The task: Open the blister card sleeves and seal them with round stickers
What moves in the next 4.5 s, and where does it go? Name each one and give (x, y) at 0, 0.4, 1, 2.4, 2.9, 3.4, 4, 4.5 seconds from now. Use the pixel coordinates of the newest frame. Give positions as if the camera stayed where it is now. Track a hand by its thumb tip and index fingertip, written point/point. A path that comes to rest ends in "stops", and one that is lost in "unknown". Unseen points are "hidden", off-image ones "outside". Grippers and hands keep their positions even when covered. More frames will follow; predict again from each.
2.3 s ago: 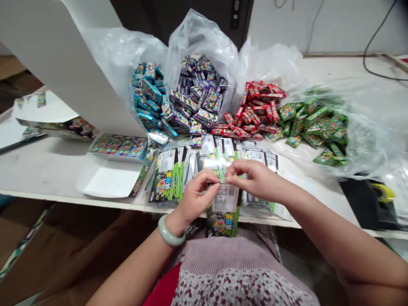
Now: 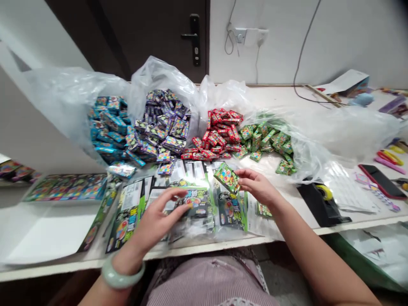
green and black blister card sleeve: (186, 203) (165, 206) (184, 205) (182, 212) (187, 210) (168, 201) (165, 202) (170, 209)
small green candy box: (227, 178) (198, 198) (228, 185) (217, 204) hidden hidden hidden hidden
small red candy box: hidden hidden hidden hidden hidden (231, 148) (226, 166) (222, 187)
left hand: (189, 205)/(188, 194) (191, 196)/(186, 185) (183, 223)/(187, 185) (179, 234)/(180, 193) (181, 232)/(178, 193) (169, 216)/(163, 186) (165, 217)/(158, 185) (167, 229)/(162, 194)
right hand: (236, 182)/(233, 177) (207, 206)/(207, 191) (223, 199)/(219, 174) (214, 220)/(201, 194) (202, 235)/(195, 188) (229, 154)/(228, 149) (227, 170)/(225, 169) (224, 195)/(223, 175)

